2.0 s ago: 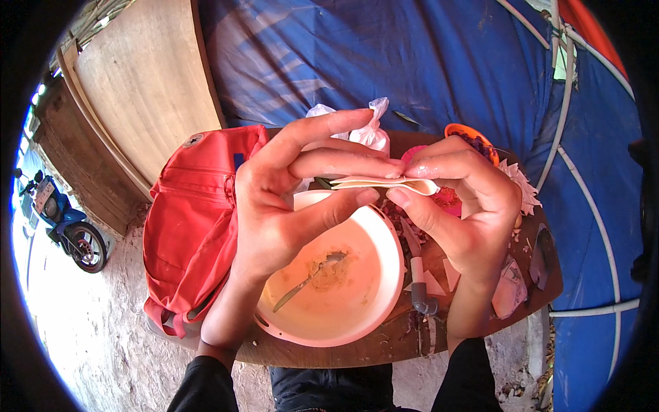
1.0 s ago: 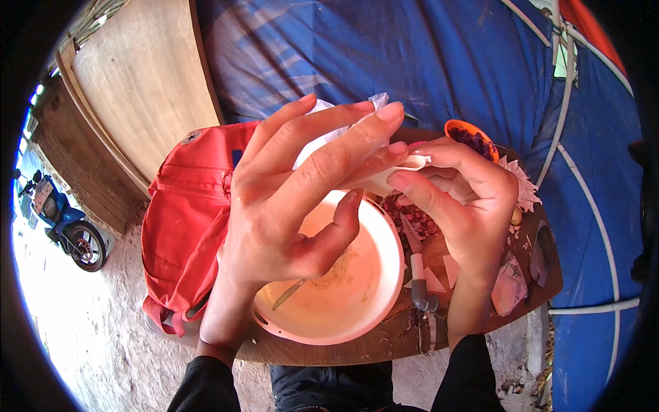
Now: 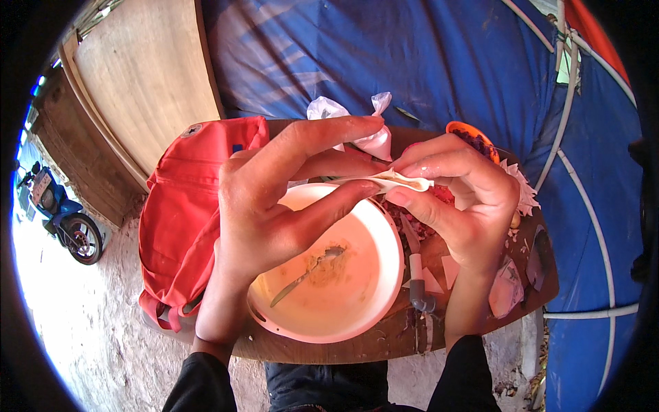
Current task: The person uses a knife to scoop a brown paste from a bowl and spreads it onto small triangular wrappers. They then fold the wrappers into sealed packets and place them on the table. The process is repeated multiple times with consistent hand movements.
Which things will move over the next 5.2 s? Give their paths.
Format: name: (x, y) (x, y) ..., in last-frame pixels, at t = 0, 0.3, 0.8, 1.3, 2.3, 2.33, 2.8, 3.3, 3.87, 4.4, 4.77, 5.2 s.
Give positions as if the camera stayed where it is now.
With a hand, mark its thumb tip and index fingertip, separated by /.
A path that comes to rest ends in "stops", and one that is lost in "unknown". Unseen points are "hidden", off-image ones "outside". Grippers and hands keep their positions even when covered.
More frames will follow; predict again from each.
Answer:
folded triangular wrapper packet: (385, 182) (387, 189) (377, 177) (380, 172) (376, 167) (374, 168) (377, 174) (385, 175) (390, 184) (384, 167) (390, 176) (387, 180)
left hand: (366, 193)/(362, 118) (362, 189)/(370, 125) (355, 179)/(360, 115) (356, 173)/(354, 106) (352, 166)/(350, 107) (353, 169)/(352, 110) (366, 183)/(375, 141) (357, 178)/(365, 162) (354, 188)/(366, 166) (352, 171)/(358, 154) (353, 181)/(366, 163) (357, 189)/(368, 168)
right hand: (392, 200)/(407, 169) (382, 205)/(390, 179) (378, 188)/(386, 171) (385, 185)/(391, 164) (393, 179)/(396, 162) (392, 181)/(395, 163) (381, 184)/(382, 160) (383, 185)/(390, 168) (380, 190)/(386, 169) (420, 167)/(413, 122) (387, 184)/(389, 166) (387, 190)/(386, 170)

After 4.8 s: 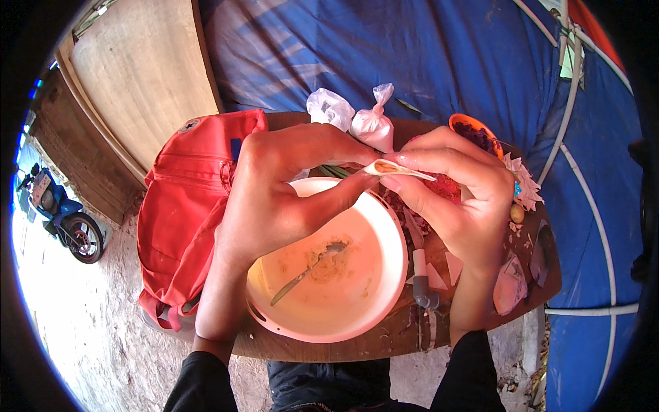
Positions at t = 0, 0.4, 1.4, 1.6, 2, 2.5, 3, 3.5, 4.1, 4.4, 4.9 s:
folded triangular wrapper packet: (394, 170) (392, 175) (391, 172) (387, 171) (388, 173) (390, 167) (375, 166) (373, 171) (375, 161) (376, 153) (367, 153)
left hand: (356, 176)/(369, 156) (360, 184)/(372, 162) (360, 182)/(369, 161) (358, 180)/(367, 161) (360, 179)/(368, 161) (364, 174)/(367, 155) (361, 163)/(366, 144) (360, 165)/(361, 144) (364, 162)/(366, 146) (361, 163)/(361, 145) (346, 174)/(350, 164)
right hand: (391, 179)/(394, 159) (392, 185)/(391, 165) (389, 186)/(391, 164) (386, 186)/(391, 164) (389, 185)/(393, 167) (389, 179)/(398, 145) (390, 171)/(386, 148) (386, 183)/(378, 151) (391, 166)/(395, 151) (394, 154)/(392, 141) (371, 167)/(371, 150)

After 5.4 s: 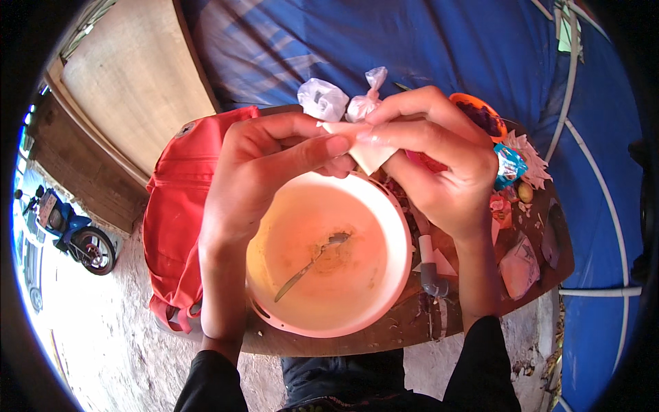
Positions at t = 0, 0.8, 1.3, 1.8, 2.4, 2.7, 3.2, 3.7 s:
folded triangular wrapper packet: (364, 144) (372, 152) (374, 159) (373, 161) (378, 158) (379, 153) (378, 154) (372, 157)
left hand: (328, 130)/(342, 140) (338, 160)/(353, 136) (338, 166)/(353, 143) (341, 164)/(354, 143) (343, 163)/(352, 142) (342, 162)/(351, 141) (340, 161)/(347, 141) (345, 165)/(348, 148)
right hand: (381, 141)/(367, 118) (372, 157)/(373, 137) (377, 166)/(377, 147) (380, 170)/(377, 153) (374, 168)/(375, 147) (374, 169)/(373, 142) (371, 168)/(372, 144) (371, 168)/(370, 148)

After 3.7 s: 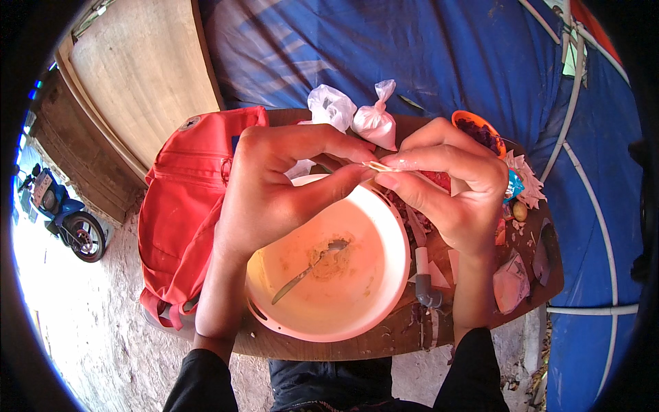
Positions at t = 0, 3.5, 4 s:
right hand: (384, 180)/(386, 161) (433, 273)/(439, 254) (439, 276)/(443, 266)

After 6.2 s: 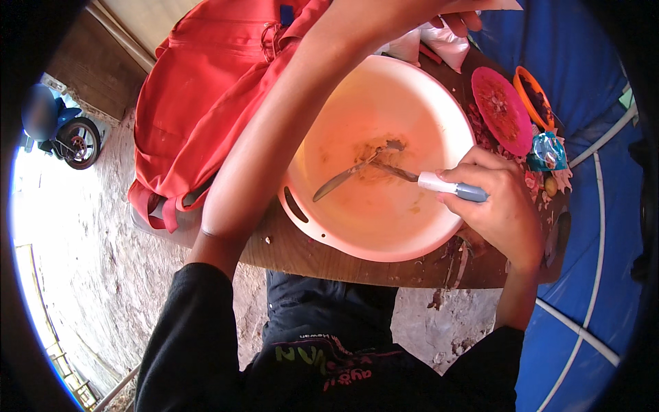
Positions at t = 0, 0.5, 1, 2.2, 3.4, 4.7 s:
knife with white and grey handle: (428, 180) (421, 203) (477, 183) (542, 78) (556, 84) (534, 53)
pale pointed triangular wrapper: (488, 5) (469, 12) (453, 6) (470, 10) (460, 18) (485, 55)
left hand: outside/(478, 9) outside/(463, 12) outside outside (433, 4)/(453, 15) (503, 54)/(481, 59)
right hand: (448, 196)/(445, 174) (447, 211)/(445, 190) (499, 197)/(495, 171) (567, 105)/(554, 84) (572, 120)/(575, 101) (520, 53)/(511, 57)

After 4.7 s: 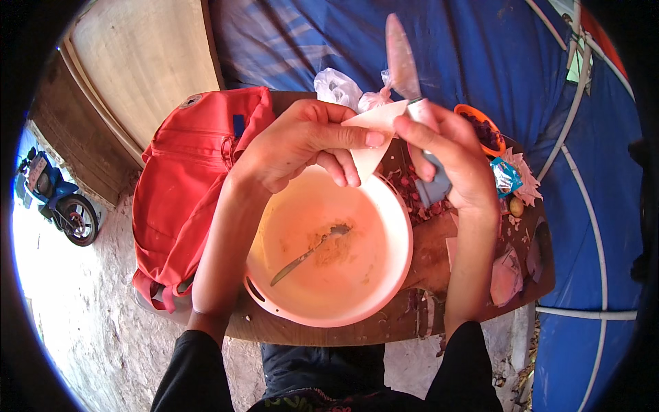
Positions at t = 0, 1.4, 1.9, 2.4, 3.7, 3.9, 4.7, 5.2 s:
knife with white and grey handle: (417, 111) (412, 148) (416, 145) (419, 143) (411, 151) (410, 152) (433, 111) (397, 116)
pale pointed triangular wrapper: (372, 137) (377, 133) (381, 141) (378, 146) (359, 101) (355, 100) (353, 85) (348, 79)
left hand: (380, 133)/(374, 139) (353, 119)/(375, 119) (356, 132)/(373, 130) (355, 136)/(371, 136) (342, 99)/(368, 99) (336, 99)/(361, 99) (318, 90)/(343, 85) (324, 88)/(352, 74)
right hand: (401, 121)/(401, 125) (421, 159)/(414, 136) (425, 156)/(419, 138) (430, 152)/(421, 136) (420, 146)/(394, 128) (416, 148)/(392, 131) (451, 96)/(406, 95) (408, 111)/(405, 112)

